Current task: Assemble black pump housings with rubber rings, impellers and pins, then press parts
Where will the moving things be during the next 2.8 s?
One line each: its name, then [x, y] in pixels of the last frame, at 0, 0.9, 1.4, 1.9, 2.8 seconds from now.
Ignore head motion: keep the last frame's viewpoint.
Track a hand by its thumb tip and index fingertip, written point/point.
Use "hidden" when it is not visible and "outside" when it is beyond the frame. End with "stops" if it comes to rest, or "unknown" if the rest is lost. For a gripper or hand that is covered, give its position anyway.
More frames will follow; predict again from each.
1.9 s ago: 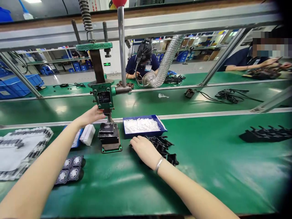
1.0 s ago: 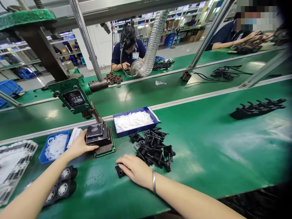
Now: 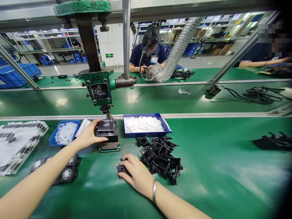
black pump housing with white impeller: [68, 175] [68, 175] [68, 175] [69, 176] [105, 188]
black pump cover with nozzle: [123, 169] [122, 169] [121, 171] [121, 170] [111, 186]
left hand: [107, 138]/[104, 121] [108, 133]/[106, 122] [97, 149]/[94, 125] [64, 182]/[69, 167] [112, 194]/[110, 170]
right hand: [120, 175]/[120, 166] [121, 173]/[119, 167] [120, 172]/[119, 168] [120, 172]/[120, 168] [109, 190]/[110, 183]

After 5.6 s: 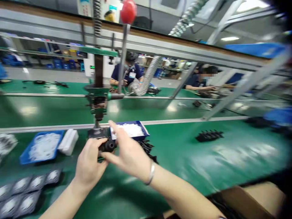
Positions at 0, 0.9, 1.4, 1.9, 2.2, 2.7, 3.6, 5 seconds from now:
black pump housing with white impeller: [103, 146] [198, 137] [202, 133] hidden hidden hidden hidden hidden
black pump housing with white impeller: [53, 177] [53, 177] [53, 177] [53, 177] [71, 181] [101, 190] [93, 193] [89, 137]
black pump cover with nozzle: [110, 145] [201, 133] [204, 130] hidden hidden hidden hidden hidden
black pump cover with nozzle: hidden hidden hidden hidden [114, 180] [114, 181] [102, 191] [93, 130]
left hand: [106, 149]/[106, 139] [136, 171]/[141, 164] [135, 172]/[142, 164] [77, 177]/[86, 158] [71, 180]/[78, 168] [103, 198]/[101, 176] [103, 200]/[100, 179] [97, 137]/[93, 128]
right hand: [104, 148]/[112, 118] [201, 132]/[206, 132] [165, 138]/[167, 137] unknown

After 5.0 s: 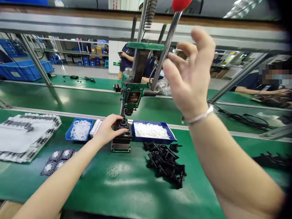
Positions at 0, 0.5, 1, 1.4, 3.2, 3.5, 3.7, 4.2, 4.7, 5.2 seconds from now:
black pump housing with white impeller: [120, 128] [121, 122] [121, 122] [133, 134] hidden hidden hidden hidden hidden hidden
black pump housing with white impeller: [74, 166] [74, 166] [74, 166] [74, 166] [74, 166] [74, 168] [74, 169] [113, 182] [122, 179] [120, 180]
black pump cover with nozzle: [124, 123] [126, 120] [126, 119] [138, 132] hidden hidden hidden hidden hidden hidden
black pump cover with nozzle: hidden hidden hidden hidden [178, 150] [165, 158] [155, 164] [134, 176] [129, 181] [126, 180]
steel press lever with red knob: [165, 50] [180, 56] [194, 61] [159, 76] stops
left hand: [127, 130]/[123, 121] [129, 126]/[126, 118] [129, 125]/[125, 118] [136, 136]/[134, 126] [140, 178]/[148, 171] [93, 170]/[91, 151] [71, 173]/[77, 155] [114, 188]/[115, 167] [127, 188]/[126, 167] [127, 189]/[126, 167]

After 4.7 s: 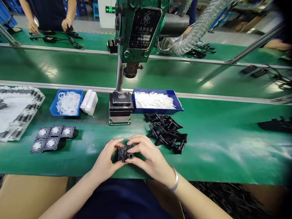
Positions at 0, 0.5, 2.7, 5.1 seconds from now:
black pump housing with white impeller: [120, 154] [117, 155] [119, 103] hidden
black pump cover with nozzle: [127, 155] [124, 153] [127, 97] hidden
left hand: [126, 159]/[123, 141] [126, 160]/[124, 141] [130, 103]/[124, 88] [81, 137]/[89, 122]
right hand: [129, 159]/[129, 153] [123, 159]/[124, 154] [134, 98]/[160, 43] [171, 140]/[170, 135]

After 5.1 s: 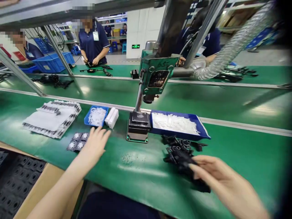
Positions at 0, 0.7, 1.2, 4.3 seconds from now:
black pump housing with white impeller: hidden [142, 165] [137, 160] [174, 125]
black pump cover with nozzle: [183, 161] [151, 161] [143, 160] hidden
left hand: [103, 145]/[111, 132] [141, 178]/[141, 158] [140, 177]/[140, 157] [154, 128]/[151, 118]
right hand: [191, 167]/[192, 162] [150, 168]/[150, 164] [141, 173]/[141, 168] [198, 92]/[214, 54]

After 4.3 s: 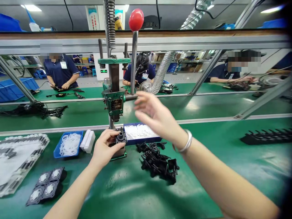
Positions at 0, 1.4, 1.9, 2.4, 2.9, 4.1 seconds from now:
black pump housing with white impeller: [116, 141] [249, 134] [241, 133] hidden hidden hidden
black pump housing with white impeller: [51, 190] hidden hidden hidden [55, 193] [116, 195]
black pump cover with nozzle: [121, 137] [252, 130] [241, 129] hidden hidden hidden
black pump cover with nozzle: hidden hidden [167, 145] [158, 170] [128, 179] [122, 191]
right hand: [138, 113]/[137, 93] [241, 129]/[248, 128] [165, 146]/[164, 143] [158, 170]/[155, 167] [130, 179]/[128, 172] [120, 196]/[120, 187]

